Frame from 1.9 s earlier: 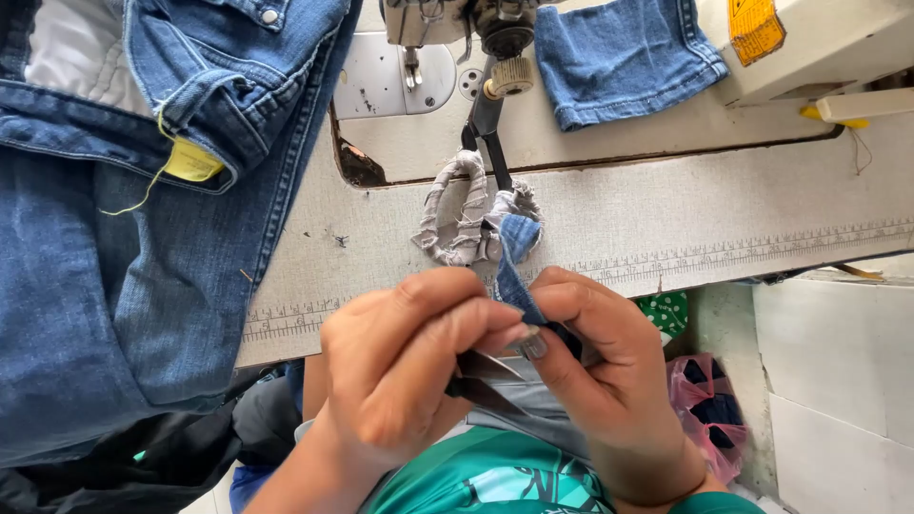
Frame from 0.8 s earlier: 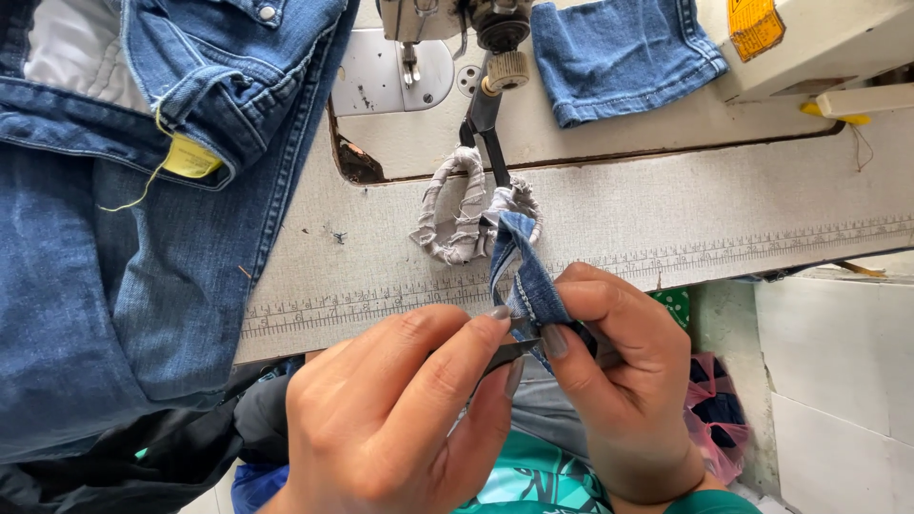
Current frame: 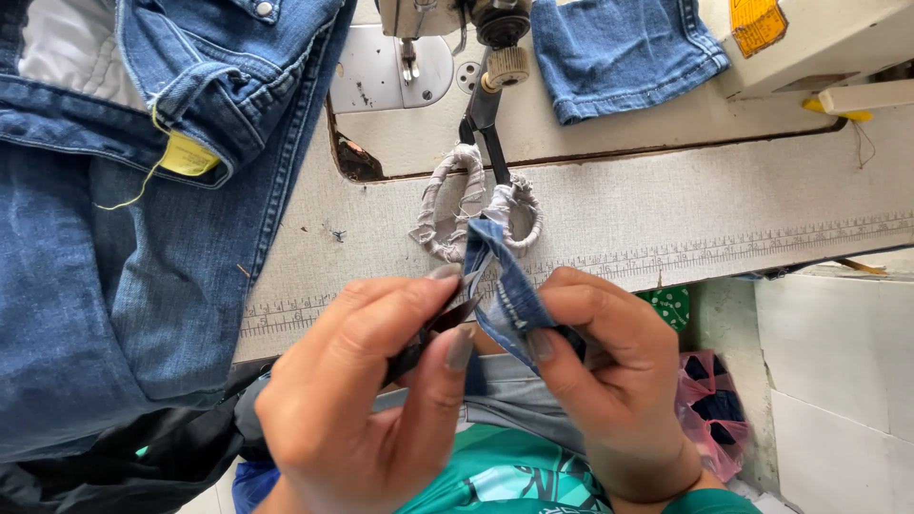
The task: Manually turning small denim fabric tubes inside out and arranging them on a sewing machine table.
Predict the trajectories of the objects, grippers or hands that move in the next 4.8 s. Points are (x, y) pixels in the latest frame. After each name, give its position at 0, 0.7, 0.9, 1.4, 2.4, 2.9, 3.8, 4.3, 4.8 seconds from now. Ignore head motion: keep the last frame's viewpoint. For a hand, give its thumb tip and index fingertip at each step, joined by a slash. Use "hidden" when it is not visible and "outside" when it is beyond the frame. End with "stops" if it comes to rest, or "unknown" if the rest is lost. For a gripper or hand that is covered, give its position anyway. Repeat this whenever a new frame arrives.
small denim hem loop: (511, 293) (501, 293) (516, 292) (528, 280) (526, 287) (526, 289) (493, 298) (496, 303) (506, 302)
black thread snips: (426, 337) (423, 336) (416, 335) (499, 362) (508, 343) (467, 368) (411, 342) (437, 389) (407, 296)
left hand: (452, 336)/(443, 285) (443, 309)/(444, 293) (473, 382)/(426, 275) (512, 377)/(492, 325) (521, 354)/(491, 331) (569, 416)/(482, 288) (421, 294)/(412, 283) (490, 381)/(496, 374) (454, 344)/(391, 212)
right hand: (533, 332)/(516, 324) (528, 336)/(511, 332) (544, 328)/(528, 324) (549, 331)/(536, 315) (535, 342)/(520, 334) (551, 331)/(530, 317) (527, 340)/(504, 334) (528, 353)/(515, 356) (533, 330)/(515, 328)

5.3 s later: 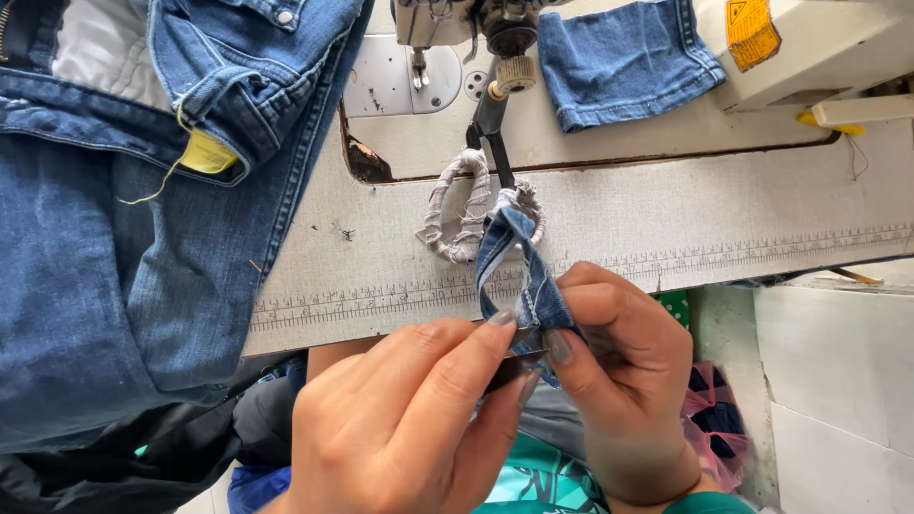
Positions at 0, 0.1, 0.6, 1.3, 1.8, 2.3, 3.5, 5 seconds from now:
small denim hem loop: (528, 286) (530, 286) (536, 281) (524, 284) (529, 307) (544, 311) (521, 287) (527, 295)
black thread snips: (507, 371) (507, 368) (522, 357) (516, 363) (451, 344) (460, 366) (461, 309) (436, 315)
left hand: (518, 373)/(502, 325) (515, 372)/(497, 323) (527, 369)/(508, 320) (561, 387)/(518, 320) (510, 314)/(515, 309) (534, 342)/(537, 303) (503, 318)/(501, 278) (487, 349)/(429, 254)
right hand: (550, 336)/(536, 324) (554, 337)/(540, 329) (552, 337)/(541, 322) (550, 335)/(530, 325) (557, 340)/(523, 333) (564, 329)/(538, 326) (536, 299)/(501, 295) (549, 313)/(537, 297)

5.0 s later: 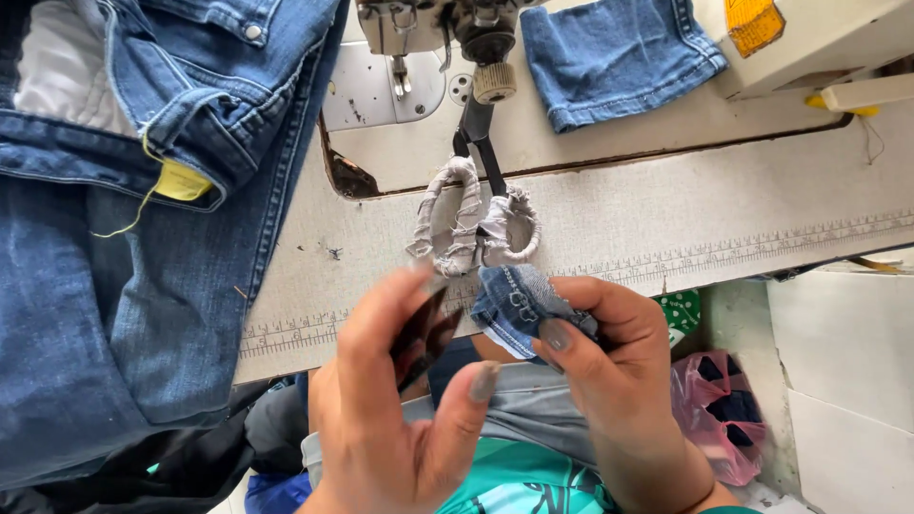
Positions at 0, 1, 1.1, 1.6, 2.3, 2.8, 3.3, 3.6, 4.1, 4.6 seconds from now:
small denim hem loop: (526, 306) (537, 308) (535, 307) (531, 305) (522, 305) (529, 323) (504, 324) (503, 325) (550, 301) (540, 267)
black thread snips: (424, 340) (516, 357) (518, 357) (512, 357) (517, 349) (436, 374) (395, 378) (307, 398) hidden hidden
left hand: (480, 375)/(414, 272) (520, 370)/(499, 322) (522, 370)/(501, 322) (515, 376)/(494, 322) (519, 364)/(495, 315) (504, 360)/(491, 287) (465, 336)/(460, 329) (383, 317)/(373, 320) unknown
right hand: (550, 324)/(536, 306) (553, 339)/(570, 318) (552, 336)/(570, 318) (545, 329)/(554, 326) (531, 337)/(545, 341) (539, 340)/(540, 338) (523, 345)/(526, 336) (528, 344)/(530, 341) (690, 343)/(660, 326) (607, 275)/(588, 235)

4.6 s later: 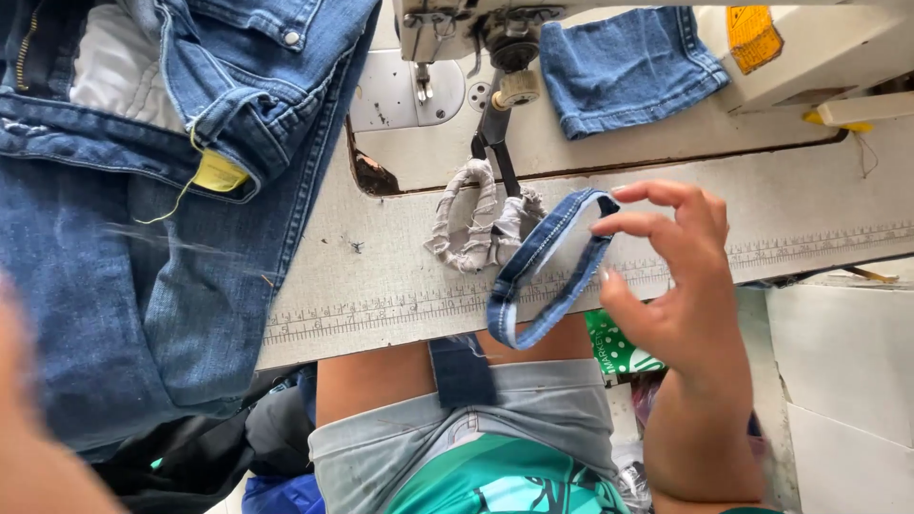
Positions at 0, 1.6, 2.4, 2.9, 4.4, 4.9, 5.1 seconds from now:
small denim hem loop: (550, 267) (604, 209) (612, 228) (620, 217) (525, 294) (534, 282) (533, 273)
long white thread: (179, 246) (314, 211) (119, 242) stops
left hand: (102, 205)/(144, 196) (303, 198)/(295, 172) unknown
right hand: (614, 276)/(597, 237) (577, 303)/(597, 246) (643, 283)/(638, 288) (573, 250)/(571, 247) (539, 324)/(529, 311) (559, 301)/(547, 293) (517, 328)/(504, 308)

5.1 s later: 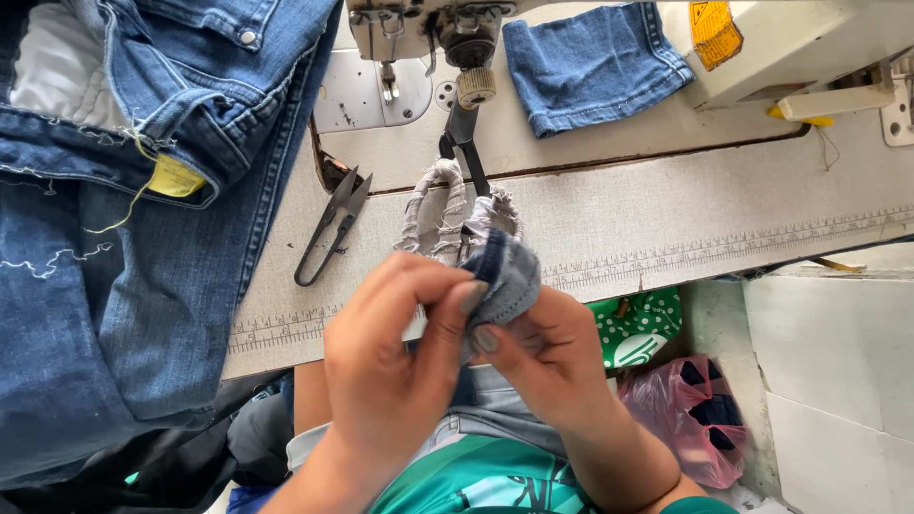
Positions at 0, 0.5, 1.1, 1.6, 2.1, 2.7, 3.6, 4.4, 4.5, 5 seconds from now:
small denim hem loop: (500, 283) (507, 275) (477, 258) (503, 297) (494, 280) (492, 298) (497, 307) (484, 290) (488, 271) (493, 262)
left hand: (464, 287)/(468, 297) (459, 305)/(468, 294) (471, 297)/(460, 287) (477, 298)/(467, 284) (463, 305)/(463, 290) (445, 299)/(448, 315) (446, 315)/(452, 334) (466, 267)/(455, 245) (496, 325)/(466, 292) (467, 310)/(465, 307)
right hand: (486, 338)/(475, 317) (528, 312)/(514, 289) (493, 351)/(480, 340) (529, 322)/(500, 337) (515, 353)/(470, 294) (536, 293)/(503, 272) (535, 311)/(504, 288) (509, 330)/(502, 324) (527, 316)/(525, 312) (531, 322)/(502, 285)

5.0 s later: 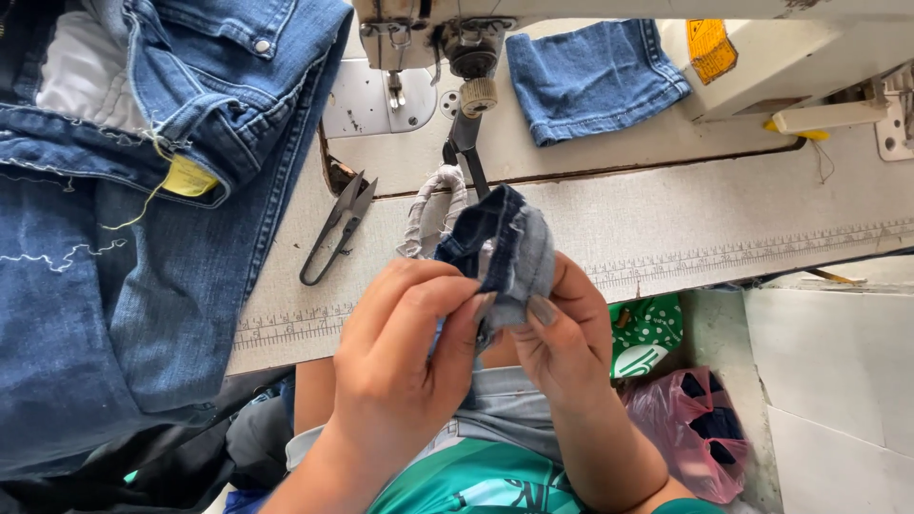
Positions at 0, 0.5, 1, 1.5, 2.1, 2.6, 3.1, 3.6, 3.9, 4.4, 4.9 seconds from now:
small denim hem loop: (500, 257) (519, 278) (509, 284) (510, 261) (585, 332) (766, 361) (785, 348) (852, 409) (908, 366) outside (661, 337)
left hand: (474, 300)/(472, 297) (505, 342)/(498, 317) (482, 317)/(481, 307) (511, 318)/(504, 285) (586, 335)/(568, 355) (680, 272)/(691, 259) (688, 137)/(671, 150) (854, 128)/(879, 114) (882, 99)/(905, 100) outside (690, 357)/(672, 361)
right hand: (535, 317)/(508, 281) (556, 315)/(531, 274) (533, 337)/(512, 326) (535, 314)/(517, 316) (602, 387)/(599, 394) (814, 392)/(780, 392) (839, 375)/(811, 385) (912, 441)/(861, 422) outside outside/(871, 366) (679, 386)/(655, 397)

